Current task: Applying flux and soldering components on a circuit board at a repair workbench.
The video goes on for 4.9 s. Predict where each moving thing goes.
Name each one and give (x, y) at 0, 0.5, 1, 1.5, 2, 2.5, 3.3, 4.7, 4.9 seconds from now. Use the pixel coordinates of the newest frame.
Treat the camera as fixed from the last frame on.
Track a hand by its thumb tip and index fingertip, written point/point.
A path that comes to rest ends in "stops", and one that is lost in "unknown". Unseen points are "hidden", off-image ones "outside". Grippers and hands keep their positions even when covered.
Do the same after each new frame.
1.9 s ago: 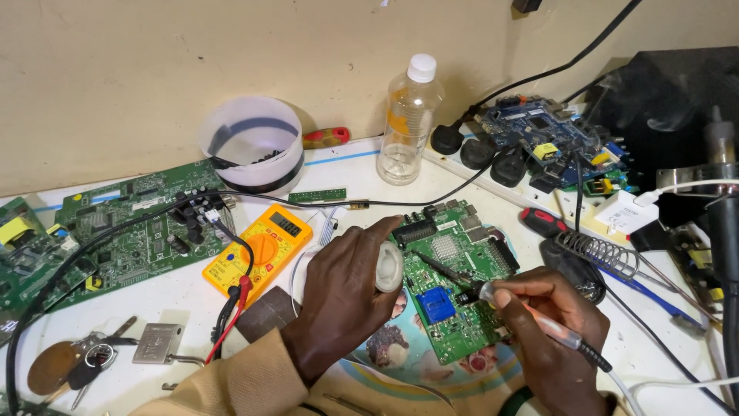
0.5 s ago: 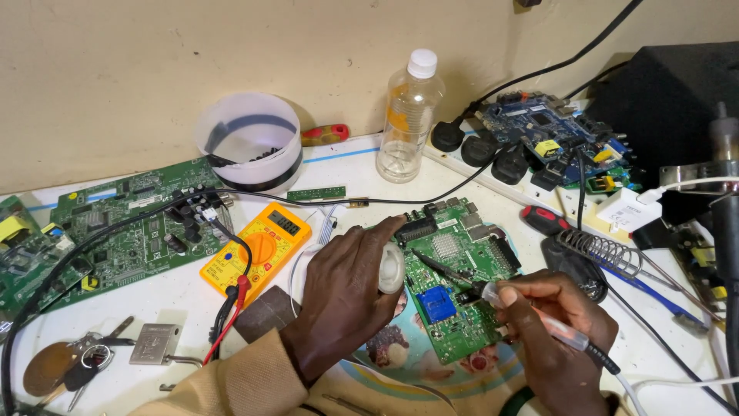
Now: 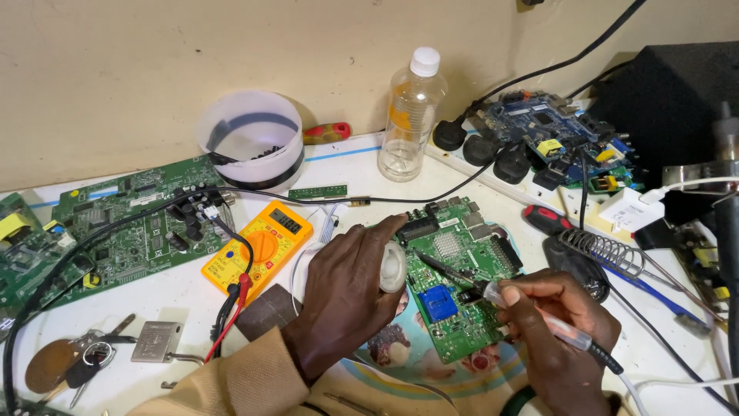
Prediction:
soldering iron with clear orange handle: (520, 307) (502, 325) (454, 339) (471, 337) (472, 331) (455, 341) (472, 337) stops
small white solder wire spool: (391, 267) (373, 249) (372, 248) (383, 256) (387, 255) (380, 250) stops
left hand: (397, 282)/(403, 218) (389, 260)/(377, 203) (386, 261)/(376, 200) (395, 273)/(389, 209) (394, 275)/(394, 207) (391, 272)/(385, 203) stops
right hand: (508, 287)/(507, 284) (481, 312)/(475, 311) (437, 330)/(442, 317) (454, 319)/(453, 322) (455, 317)/(460, 316) (437, 329)/(441, 322) (453, 315)/(458, 325) (452, 322)/(455, 319) (454, 322)/(458, 317)

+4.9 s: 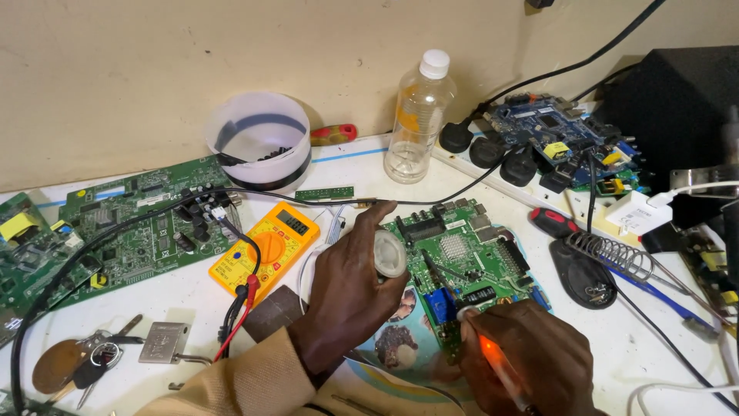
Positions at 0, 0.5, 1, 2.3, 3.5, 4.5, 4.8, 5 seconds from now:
soldering iron with clear orange handle: (485, 342) (514, 334) (508, 335) (628, 369) (738, 380) (584, 330) (579, 326) (580, 327)
small white solder wire spool: (388, 254) (390, 255) (390, 255) (375, 240) (375, 242) (447, 255) stops
green circuit board with blue transformer: (461, 275) (461, 275) (461, 275) (461, 275) (461, 275) (435, 277) stops
left hand: (400, 274)/(393, 204) (400, 275)/(396, 206) (403, 275)/(395, 205) (386, 257)/(375, 196) (388, 260)/(377, 198) (455, 274)/(459, 204) stops
right hand: (462, 325)/(467, 320) (490, 315)/(495, 317) (489, 314)/(486, 318) (619, 350)/(627, 346) outside/(734, 372) (565, 302)/(565, 304) (560, 299)/(560, 303) (558, 299)/(558, 305)

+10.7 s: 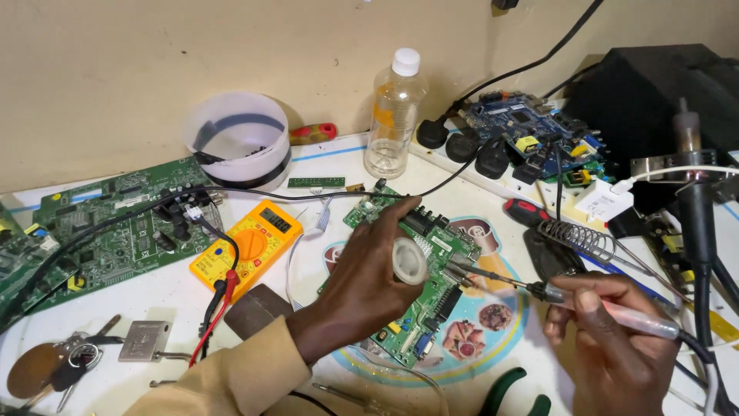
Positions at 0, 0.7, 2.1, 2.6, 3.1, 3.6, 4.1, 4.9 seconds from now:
soldering iron with clear orange handle: (566, 298) (548, 290) (550, 282) (550, 283) (550, 283) (551, 283) (551, 283) (547, 288)
left hand: (419, 285)/(414, 198) (420, 282)/(419, 202) (414, 274)/(411, 200) stops
right hand: (581, 294)/(561, 287) (549, 281)/(535, 282) (551, 272)/(537, 280) (555, 274)/(537, 275) (544, 273)/(537, 279) (555, 272)/(539, 278) (553, 271)/(536, 276) (547, 282)/(532, 281)

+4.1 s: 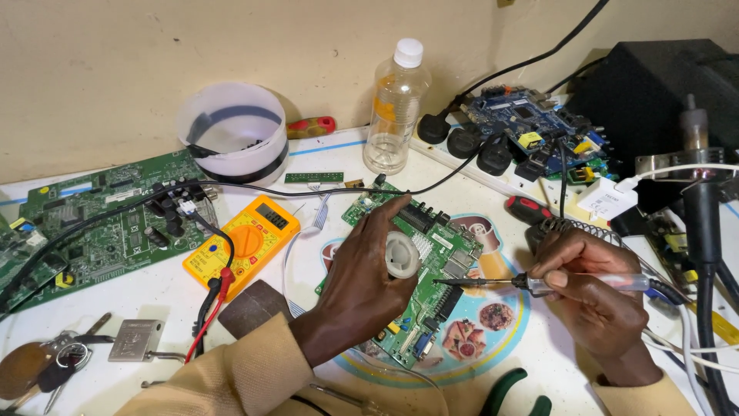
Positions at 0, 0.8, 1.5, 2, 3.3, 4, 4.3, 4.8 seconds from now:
soldering iron with clear orange handle: (552, 283) (549, 289) (549, 299) (539, 296) (546, 294) stops
right hand: (554, 271)/(537, 276) (549, 283)/(533, 282) (540, 296)/(524, 294) (533, 287)/(519, 286) (542, 287)/(530, 284) (546, 282)/(534, 274) (542, 288)/(531, 281) (540, 285)/(529, 278)

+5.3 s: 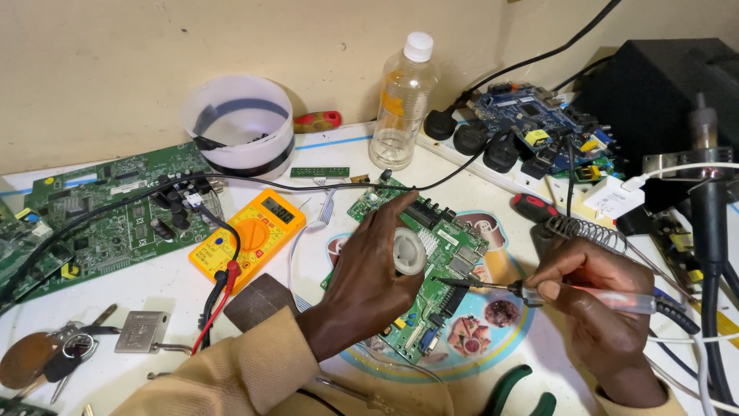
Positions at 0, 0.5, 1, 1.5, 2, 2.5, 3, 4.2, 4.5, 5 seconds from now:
soldering iron with clear orange handle: (552, 295) (613, 270) (572, 278) (596, 285) (551, 294) (548, 291) (553, 292) (551, 293) (549, 294) (600, 278)
small white solder wire spool: (408, 252) (406, 252) (408, 252) (405, 252) (408, 258) (410, 260) (415, 266) (411, 261) (408, 256) (348, 207)
left hand: (414, 271)/(415, 193) (412, 273)/(414, 194) (416, 273)/(416, 194) (416, 273)/(418, 197) (415, 282)/(425, 205) (415, 285)/(426, 206) (419, 291)/(436, 208) (416, 286)/(429, 206) (413, 279)/(421, 202) (364, 216)/(357, 161)
right hand: (546, 286)/(533, 280) (599, 250)/(602, 242) (546, 256)/(540, 254) (598, 271)/(596, 264) (552, 282)/(544, 280) (549, 279)/(534, 276) (554, 278)/(544, 280) (550, 278)/(537, 278) (549, 278)/(537, 278) (591, 257)/(588, 254)

